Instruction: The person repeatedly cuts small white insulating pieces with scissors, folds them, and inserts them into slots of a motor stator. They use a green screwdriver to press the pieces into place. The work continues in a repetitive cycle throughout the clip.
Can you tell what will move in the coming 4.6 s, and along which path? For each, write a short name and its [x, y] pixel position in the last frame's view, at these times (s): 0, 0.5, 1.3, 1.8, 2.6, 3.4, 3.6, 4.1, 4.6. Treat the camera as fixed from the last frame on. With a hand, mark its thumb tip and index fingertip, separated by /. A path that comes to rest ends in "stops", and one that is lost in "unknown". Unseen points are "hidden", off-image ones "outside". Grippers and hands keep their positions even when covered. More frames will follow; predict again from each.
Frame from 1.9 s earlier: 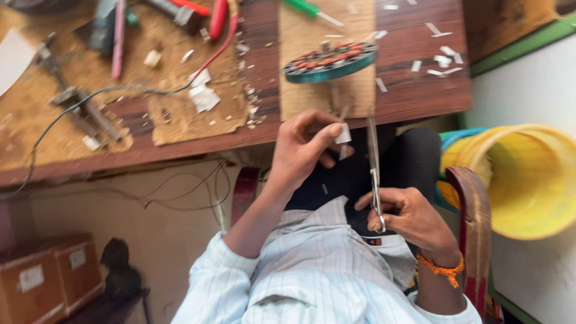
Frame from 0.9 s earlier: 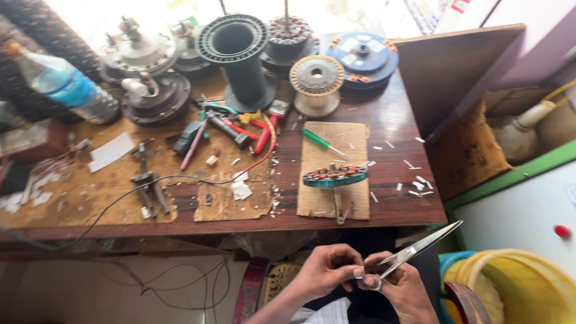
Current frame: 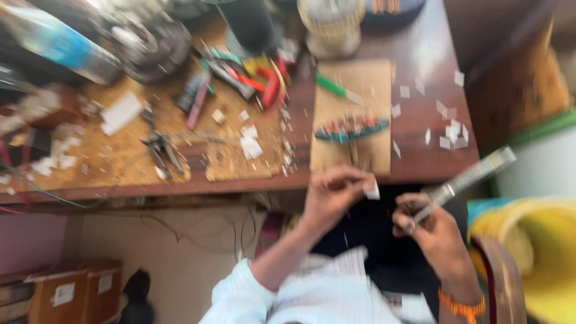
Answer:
steel scissors: [452, 188] [377, 234] [372, 229] [369, 224] [393, 232] [374, 231] [384, 233] [457, 229] [430, 217]
small white insulating paper piece: [372, 190] [368, 197] [361, 196] [353, 190] [364, 195] [367, 212] [368, 211] [390, 217] [387, 216]
left hand: [369, 187]/[370, 180] [367, 192]/[369, 187] [359, 189]/[360, 186] [352, 182]/[352, 180] [360, 186]/[364, 184] [368, 204]/[368, 204] [366, 201]/[368, 202] [384, 211]/[386, 211] [381, 213]/[386, 205]
right hand: [399, 217]/[397, 202] [370, 292]/[357, 251] [369, 290]/[358, 251] [369, 280]/[359, 251] [393, 298]/[376, 242] [368, 290]/[358, 253] [367, 286]/[370, 269] [391, 218]/[405, 213] [395, 259]/[391, 222]

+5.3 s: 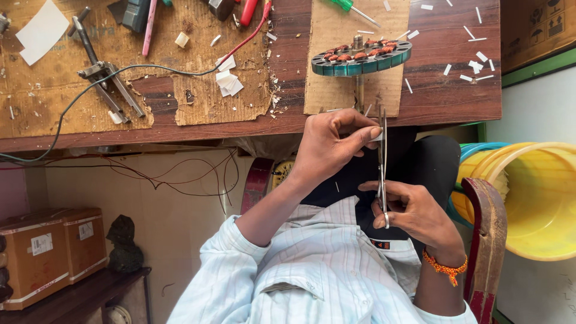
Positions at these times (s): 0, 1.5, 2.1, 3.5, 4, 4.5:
steel scissors: [383, 168] [471, 51] stops
small white insulating paper piece: [377, 135] [361, 151] [374, 138] [390, 113] [376, 120] [371, 124]
left hand: [375, 130]/[377, 128] [353, 150]/[353, 148] [368, 136]/[372, 131] [383, 120]/[383, 108] [370, 123]/[373, 119] [368, 123]/[369, 122]
right hand: [370, 224]/[362, 190] [433, 96]/[436, 79] [377, 139]/[379, 130] [394, 109]/[402, 98] [377, 123]/[385, 116] [374, 128]/[378, 119]

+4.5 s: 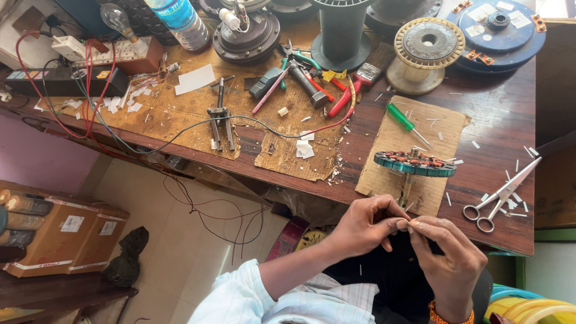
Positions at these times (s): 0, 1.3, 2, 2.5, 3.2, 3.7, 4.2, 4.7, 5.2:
teal motor stator with shaft: [415, 165] [415, 165] [415, 165] [421, 170] [411, 169] [423, 170] [418, 166] [404, 172] [410, 179]
small white insulating paper piece: [409, 223] [413, 243] [450, 244] [471, 265] [421, 189] [421, 188] [409, 191] [395, 196] [401, 201]
left hand: [406, 222]/[407, 221] [406, 252]/[416, 240] [424, 229]/[436, 191] [414, 175]/[442, 141] [409, 183]/[410, 128] [417, 182]/[435, 157] [409, 179]/[429, 160] [399, 186]/[416, 159] [397, 191]/[408, 171]
right hand: [410, 227]/[416, 221] [421, 245]/[419, 240] [455, 250]/[450, 246] [476, 271]/[473, 269] [420, 190]/[426, 192] [424, 187]/[431, 191] [412, 188]/[420, 191] [399, 190]/[408, 194] [404, 195]/[413, 200]

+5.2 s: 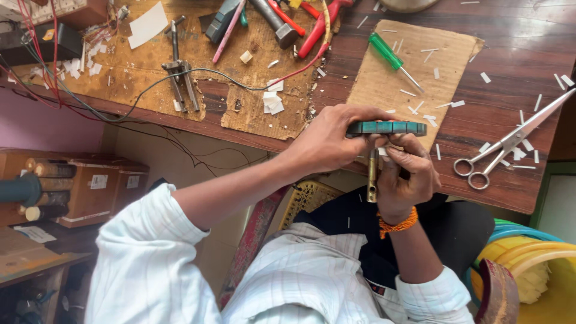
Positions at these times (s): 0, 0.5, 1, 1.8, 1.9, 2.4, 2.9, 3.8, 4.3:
teal motor stator with shaft: [385, 130] [409, 123] [406, 127] [408, 126] [406, 128] [407, 128] [407, 127] [364, 154] [359, 151]
small white insulating paper piece: [383, 151] [419, 128] [422, 132] [427, 129] [424, 130] [429, 130] [429, 129] [403, 161] hidden
left hand: [375, 142]/[392, 116] [401, 132]/[403, 103] [407, 138]/[408, 113] [417, 136]/[412, 117] [418, 137]/[411, 118] [423, 136]/[410, 120] [432, 136]/[418, 117] [394, 170]/[385, 132] [397, 178]/[383, 149]
right hand: [386, 144]/[395, 149] [425, 124]/[435, 125] [430, 130]/[433, 129] [432, 131]/[440, 130] [431, 133]/[437, 132] [439, 136]/[438, 133] [438, 132]/[437, 130] [401, 162]/[416, 135] [395, 172]/[422, 144]

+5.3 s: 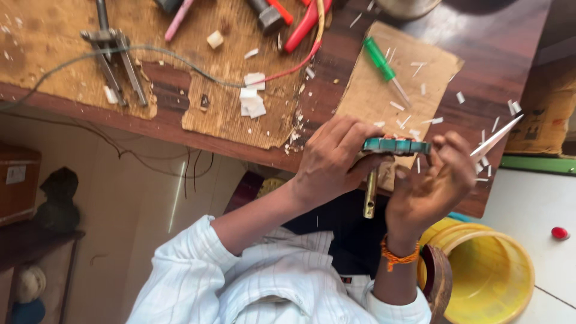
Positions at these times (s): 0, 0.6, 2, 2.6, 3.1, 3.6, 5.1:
teal motor stator with shaft: [392, 147] [393, 135] [380, 155] [387, 121] [379, 120] [385, 125] [394, 124]
green screwdriver: [386, 72] [386, 72] [386, 72] [386, 72] [386, 72] [386, 72] [498, 68]
left hand: [384, 158]/[377, 131] [385, 147]/[377, 125] [379, 171]/[369, 148] [376, 137]/[394, 111] [377, 141]/[391, 111] [389, 142]/[405, 109] [402, 138]/[417, 112]
right hand: [406, 166]/[435, 155] [385, 150]/[399, 144] [396, 155]/[402, 143] [404, 145]/[427, 126] [396, 144]/[401, 129] [413, 147]/[411, 134] [473, 92]/[469, 79]

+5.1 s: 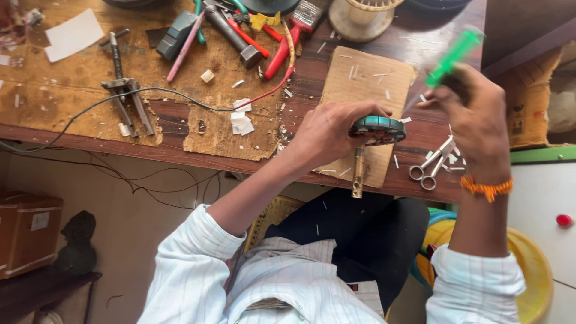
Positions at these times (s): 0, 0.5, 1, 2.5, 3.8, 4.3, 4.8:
teal motor stator with shaft: [374, 131] [372, 131] [372, 127] [374, 128] [359, 122] stops
green screwdriver: [443, 69] [469, 106] [397, 115] [414, 140] [318, 96] stops
small white insulating paper piece: hidden hidden hidden hidden [246, 125] [246, 125] [252, 138]
left hand: [375, 139]/[383, 114] [368, 138]/[380, 115] [368, 139]/[375, 112] [382, 143]/[390, 112] [239, 100]/[233, 101] [236, 108]/[224, 105] [249, 132]/[228, 89]
right hand: [433, 93]/[427, 82] [444, 113]/[473, 74] [399, 128]/[393, 113] [405, 143]/[451, 121] [460, 177]/[452, 172] [452, 174]/[447, 167] [406, 183]/[404, 179]

